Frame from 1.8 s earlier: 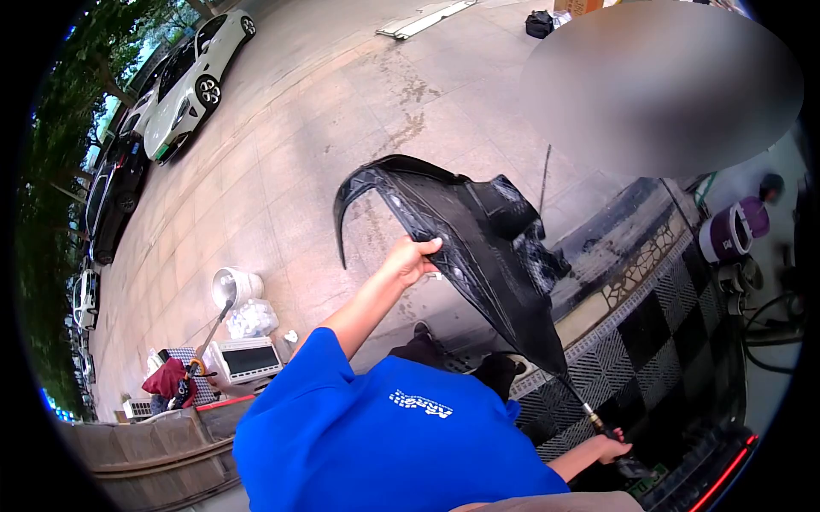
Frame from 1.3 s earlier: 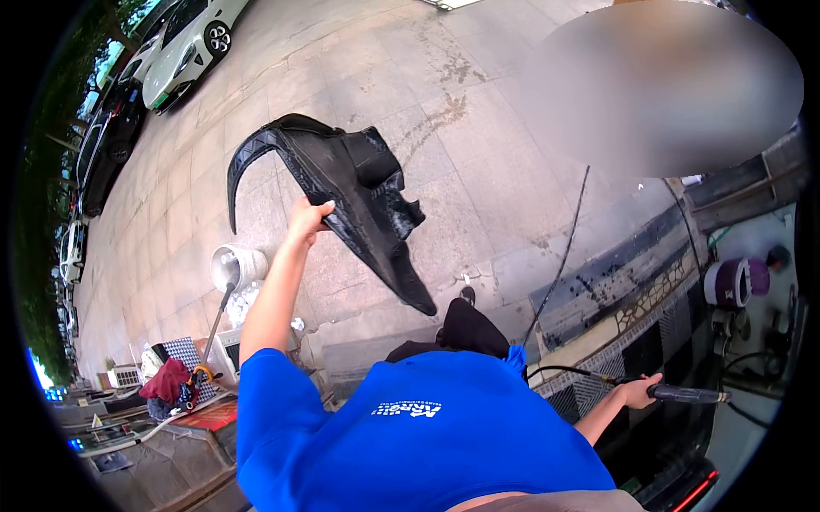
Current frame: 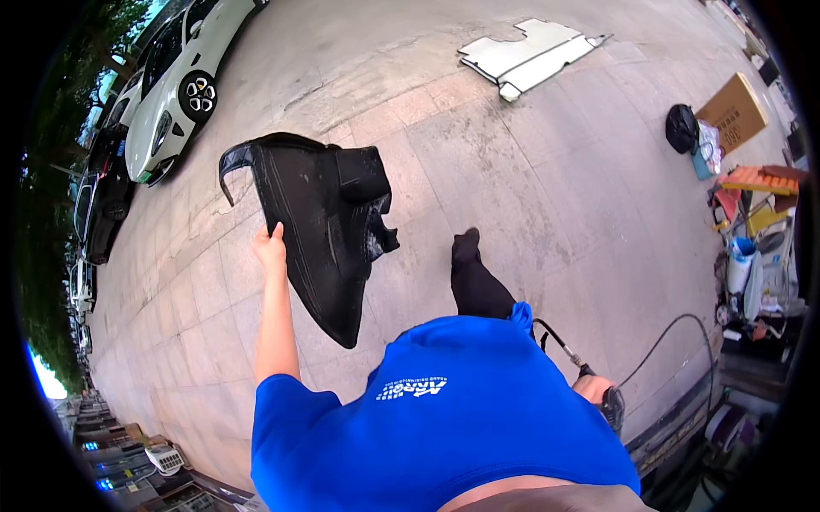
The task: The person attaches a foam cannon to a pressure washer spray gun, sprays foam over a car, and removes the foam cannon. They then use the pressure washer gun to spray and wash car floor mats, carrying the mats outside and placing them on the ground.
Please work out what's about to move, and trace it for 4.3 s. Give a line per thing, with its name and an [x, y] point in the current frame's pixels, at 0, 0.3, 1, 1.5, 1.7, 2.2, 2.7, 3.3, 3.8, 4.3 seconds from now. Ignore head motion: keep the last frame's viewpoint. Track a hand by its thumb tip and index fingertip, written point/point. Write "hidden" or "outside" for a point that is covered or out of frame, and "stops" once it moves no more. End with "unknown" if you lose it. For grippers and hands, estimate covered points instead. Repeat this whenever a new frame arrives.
black pressure washer spray gun: [610, 403] [621, 286] [510, 144] [532, 136] [478, 245] [440, 466] outside outside outside outside
black and white car floor mat: [323, 224] [335, 74] outside [464, 16] hidden hidden hidden hidden hidden hidden
black pressure washer hose: [551, 333] [544, 231] [479, 110] [511, 37] [521, 107] [603, 249] [555, 479] outside outside outside
left hand: [280, 226]/[279, 226] [288, 71]/[287, 73] outside [479, 75]/[506, 74] [491, 118]/[507, 128] [580, 206]/[577, 195] [549, 465]/[555, 458] outside outside outside
right hand: [624, 376]/[618, 383] [617, 256]/[613, 268] [543, 131]/[526, 129] [531, 122]/[520, 120] [485, 239]/[480, 220] [431, 477]/[439, 463] outside outside outside outside

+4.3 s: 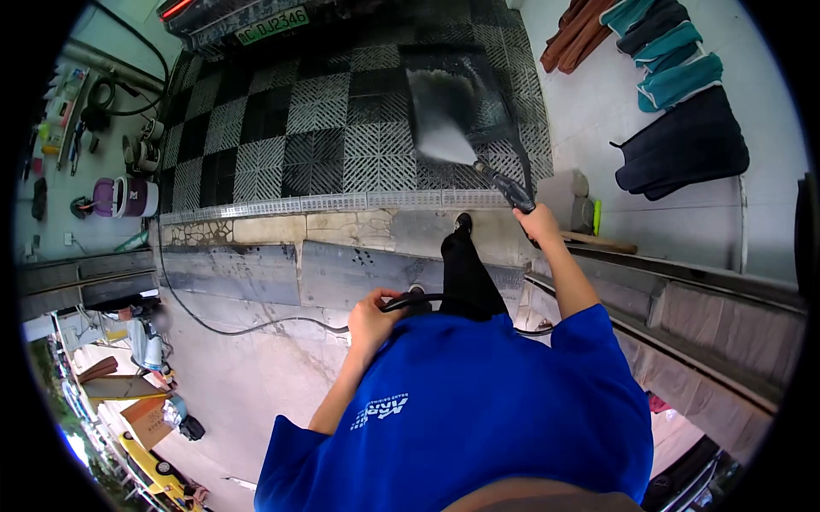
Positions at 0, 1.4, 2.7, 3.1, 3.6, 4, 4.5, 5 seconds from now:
black pressure washer spray gun: [511, 192] [540, 183] [575, 139] [575, 101] [557, 69] [539, 34] [511, 18] [513, 27]
black and white car floor mat: [456, 100] [456, 100] [457, 111] [455, 99] [457, 79] [452, 70] [447, 69] [450, 80]
black pressure washer hose: [410, 300] [414, 237] [409, 141] [414, 109] [412, 79] [414, 47] [407, 33] [509, 95]
left hand: [404, 307]/[396, 295] [414, 228]/[407, 217] [449, 117]/[453, 122] [458, 110]/[459, 114] [462, 83]/[464, 87] [460, 67]/[461, 70] [447, 63]/[446, 67] [444, 84]/[444, 88]
right hand: [516, 209]/[526, 213] [541, 199]/[548, 209] [579, 140]/[581, 148] [575, 103]/[578, 108] [557, 74]/[560, 79] [540, 41]/[544, 46] [510, 24]/[516, 31] [508, 33]/[514, 40]

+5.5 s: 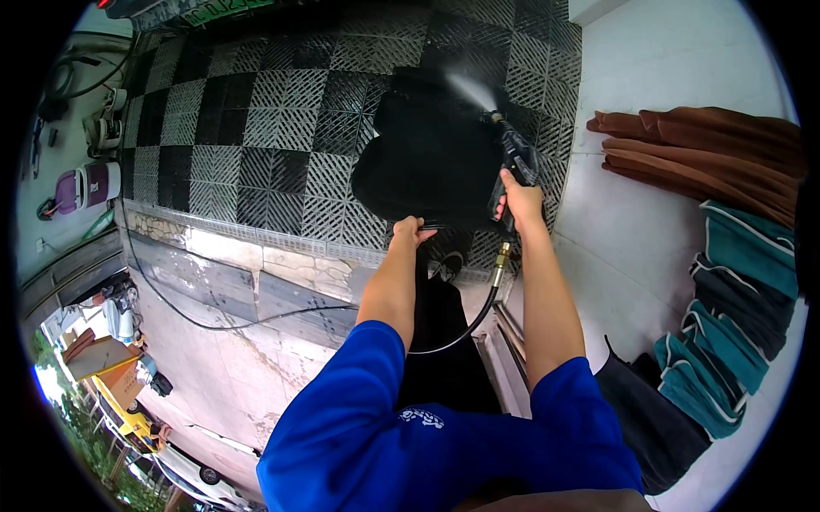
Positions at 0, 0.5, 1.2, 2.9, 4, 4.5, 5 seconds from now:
black pressure washer spray gun: [516, 156] [455, 142] [503, 183] hidden hidden hidden [262, 473]
black and white car floor mat: [429, 154] [418, 159] [422, 143] hidden hidden [363, 497] [362, 505]
black pressure washer hose: [448, 344] [417, 337] [404, 336] hidden hidden hidden [295, 465]
left hand: [419, 217]/[422, 217] [406, 210]/[409, 213] [405, 190]/[407, 193] unknown
right hand: [503, 168]/[504, 186] [438, 162]/[440, 177] [483, 181]/[477, 201] unknown

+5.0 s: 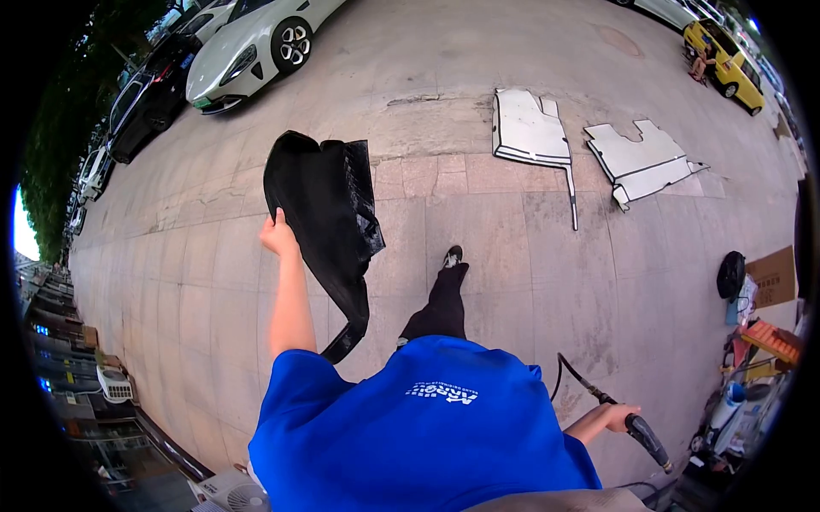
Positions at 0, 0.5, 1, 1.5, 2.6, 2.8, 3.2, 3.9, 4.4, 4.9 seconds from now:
black pressure washer spray gun: [641, 433] [672, 351] [611, 310] [538, 451] outside outside outside hidden hidden hidden
black and white car floor mat: [323, 218] [367, 62] [438, 71] hidden hidden hidden hidden hidden hidden hidden
black pressure washer hose: [561, 365] [572, 292] [549, 227] [588, 281] [619, 449] [622, 463] [645, 495] outside outside hidden
left hand: [280, 204]/[282, 211] [350, 55]/[345, 58] [461, 158]/[467, 153] [584, 284]/[607, 286] [615, 430]/[617, 424] [620, 461]/[624, 454] outside unknown
right hand: [639, 402]/[635, 410] [660, 326]/[651, 332] [608, 307]/[598, 306] [532, 436]/[531, 424] outside outside outside unknown

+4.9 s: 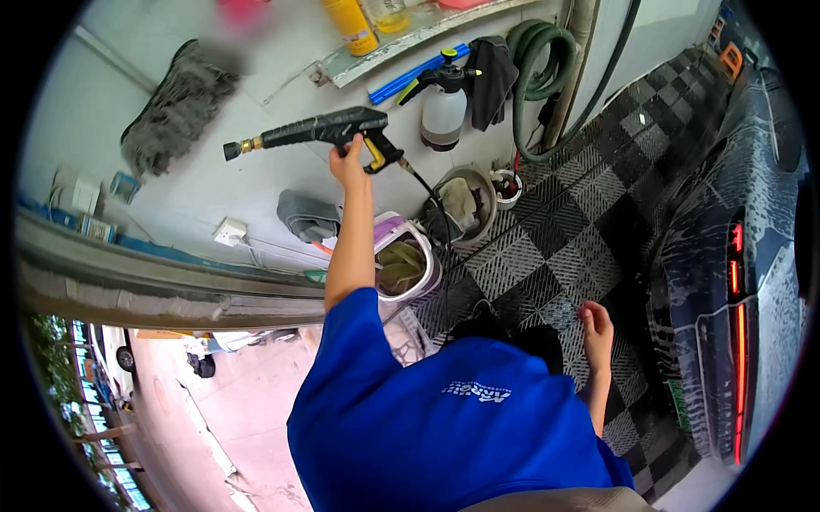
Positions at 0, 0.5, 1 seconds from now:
black pressure washer spray gun: [333, 129] [338, 100] [338, 100]
black pressure washer hose: [438, 211] [401, 180] [401, 180]
left hand: [357, 141]/[346, 145] [334, 130]/[322, 130] [504, 175]/[502, 173]
right hand: [581, 309]/[580, 303] [599, 242]/[598, 242] [579, 231]/[577, 234]

